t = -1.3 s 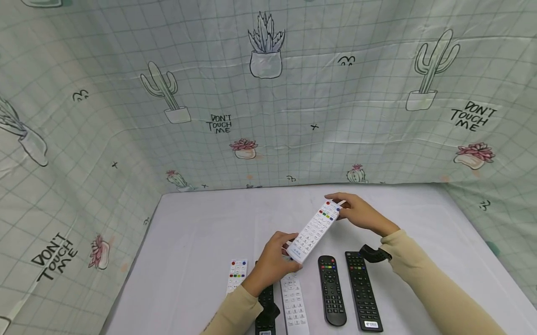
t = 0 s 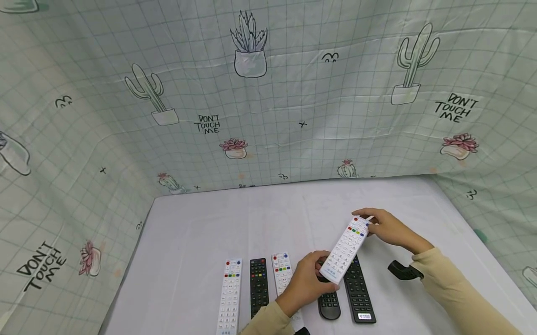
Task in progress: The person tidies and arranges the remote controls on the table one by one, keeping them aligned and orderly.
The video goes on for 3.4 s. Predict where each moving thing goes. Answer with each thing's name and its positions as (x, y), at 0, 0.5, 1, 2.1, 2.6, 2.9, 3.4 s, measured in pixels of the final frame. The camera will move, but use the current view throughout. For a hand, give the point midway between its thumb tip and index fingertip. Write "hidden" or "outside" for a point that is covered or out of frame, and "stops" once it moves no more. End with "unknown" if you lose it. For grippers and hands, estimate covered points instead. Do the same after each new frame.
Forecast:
white remote control: (346, 249) (358, 256) (368, 261) (388, 270) (391, 273) (393, 274) hidden
left hand: (335, 268) (348, 274) (359, 278) (382, 291) (391, 297) (393, 299) unknown
right hand: (359, 220) (370, 225) (378, 229) (386, 236) stops

